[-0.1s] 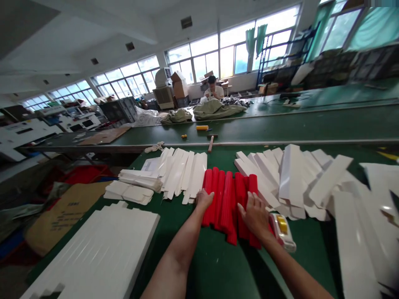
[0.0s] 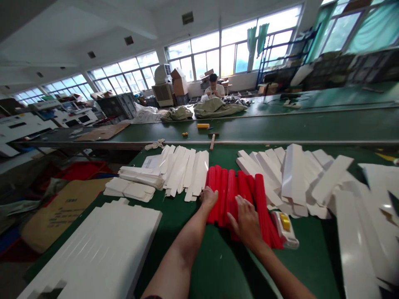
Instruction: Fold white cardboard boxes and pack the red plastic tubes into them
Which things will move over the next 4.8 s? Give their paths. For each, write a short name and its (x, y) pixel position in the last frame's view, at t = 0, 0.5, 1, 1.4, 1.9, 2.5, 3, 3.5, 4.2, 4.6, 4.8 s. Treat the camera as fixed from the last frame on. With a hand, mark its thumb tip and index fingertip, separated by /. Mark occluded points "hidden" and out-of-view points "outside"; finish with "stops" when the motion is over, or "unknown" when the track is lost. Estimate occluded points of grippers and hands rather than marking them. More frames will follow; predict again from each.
red plastic tube bundle: hidden (215, 201) (203, 219) (242, 233) (212, 246) (219, 257) (252, 219) (260, 204) (288, 187) (216, 184) (208, 205)
long white cardboard box: hidden (196, 171) (196, 171) (194, 172) (179, 257) (194, 242) (205, 216) (204, 218) (209, 225) (208, 235) (208, 237)
pile of red plastic tubes: (231, 198) (215, 199) (200, 193) stops
left hand: (216, 191)/(211, 189) (210, 198)/(209, 200) (196, 206)/(194, 211) (186, 190)/(186, 191) (180, 198)/(178, 209) (208, 239)/(185, 203) (214, 236)/(191, 202) (216, 240)/(190, 210) (222, 245)/(198, 212) (223, 250)/(194, 221) (222, 246)/(196, 216)
right hand: (231, 213)/(235, 198) (214, 216)/(215, 200) (208, 226)/(210, 217) (219, 245)/(221, 238) (191, 272)/(194, 259) (203, 269)/(204, 259) (222, 222)/(220, 202) (203, 211)/(211, 201) (191, 224)/(199, 229) (193, 222)/(199, 212) (184, 231)/(197, 202)

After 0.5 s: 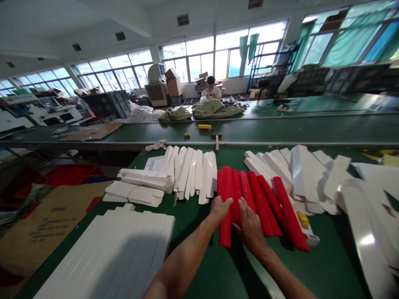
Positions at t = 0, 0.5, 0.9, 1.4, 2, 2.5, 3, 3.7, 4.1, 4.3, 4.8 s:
red plastic tube bundle: (237, 203) (236, 224) (286, 236) (267, 253) (272, 264) outside outside outside (275, 186) (286, 210) (253, 227)
long white cardboard box: (211, 173) (211, 173) (211, 173) (230, 269) (234, 249) (242, 220) (245, 223) (252, 230) (255, 241) (254, 243) (252, 234)
left hand: (232, 200)/(229, 203) (219, 210)/(216, 215) (208, 193)/(206, 195) (226, 203)/(224, 214) (255, 245)/(219, 207) (266, 242)/(230, 207) (274, 247)/(238, 215) (283, 251)/(246, 218) (283, 257)/(248, 227) (280, 253)/(246, 222) (274, 243)/(242, 213)
right hand: (238, 219)/(237, 202) (244, 231)/(244, 220) (264, 251)/(260, 242) (253, 286)/(247, 269) (261, 280)/(253, 268) (374, 232)/(326, 207) (301, 218)/(303, 206) (277, 233)/(285, 238) (255, 229)/(255, 218) (263, 242)/(264, 207) (295, 218)/(277, 202)

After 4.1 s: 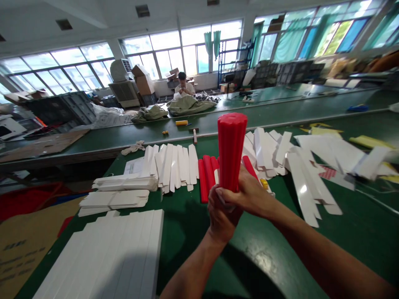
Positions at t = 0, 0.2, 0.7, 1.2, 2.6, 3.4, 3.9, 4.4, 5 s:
red plastic tube bundle: (231, 155) (235, 167) (222, 191) hidden hidden hidden hidden hidden hidden
long white cardboard box: (226, 202) (225, 204) (223, 198) (223, 183) (222, 193) (226, 204) (230, 204) (229, 202) (222, 198)
left hand: (243, 205)/(217, 191) (241, 203)/(216, 188) (237, 198)/(213, 183) (220, 185)/(218, 174) (222, 191)/(230, 179) (219, 198)/(226, 185) (223, 198)/(230, 185) (223, 197)/(232, 184) (218, 192)/(224, 180)
right hand: (220, 189)/(221, 182) (222, 192)/(223, 170) (243, 173)/(234, 167) (226, 180)/(222, 174) (218, 202)/(215, 183) (247, 186)/(241, 181) (269, 185)/(269, 188) (274, 189)/(272, 191) (271, 193)/(270, 197)

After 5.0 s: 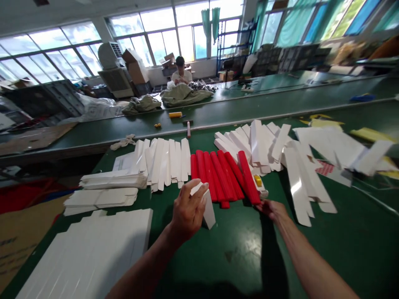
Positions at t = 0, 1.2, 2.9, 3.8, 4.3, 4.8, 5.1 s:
long white cardboard box: (206, 206) (201, 197) (150, 247) hidden hidden hidden hidden
red plastic tube bundle: (249, 178) (249, 178) (249, 178) (249, 178) (249, 178) (249, 178) (257, 147)
long white cardboard box: hidden hidden (152, 164) (195, 184) (192, 202) (196, 181) (196, 181)
left hand: (202, 200)/(209, 185) (204, 205)/(205, 187) (158, 188)/(163, 180) (172, 170)/(164, 150) (203, 180)/(180, 159) (202, 186)/(195, 172) (202, 188)/(191, 172)
right hand: (265, 192)/(263, 196) (203, 193)/(212, 193) (245, 176)/(251, 178) (188, 189)/(190, 185) (206, 200)/(203, 187) (240, 168)/(245, 171) (259, 137)/(252, 141)

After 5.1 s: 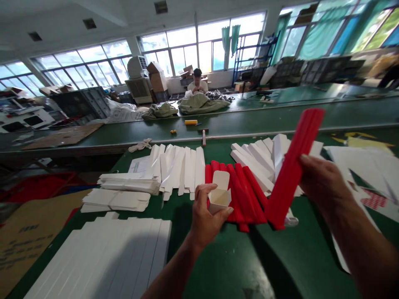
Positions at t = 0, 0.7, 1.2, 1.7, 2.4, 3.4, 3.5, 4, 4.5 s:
red plastic tube bundle: (294, 169) (314, 133) (216, 192) (217, 212) hidden hidden hidden hidden hidden
long white cardboard box: (219, 199) (225, 208) (217, 212) (219, 218) (216, 219) (216, 229) (215, 228) (222, 226) (226, 225)
left hand: (226, 208)/(216, 188) (235, 213)/(218, 187) (226, 209)/(208, 187) (208, 199)/(202, 182) (213, 208)/(212, 188) (215, 214)/(222, 198) (212, 213)/(220, 197) (211, 212)/(223, 198) (212, 214)/(226, 201)
right hand: (297, 157)/(285, 160) (263, 188)/(252, 176) (232, 198)/(223, 177) (222, 202)/(215, 195) (224, 205)/(216, 189) (205, 218)/(209, 191) (204, 217)/(206, 191) (269, 198)/(269, 188) (289, 208)/(288, 211)

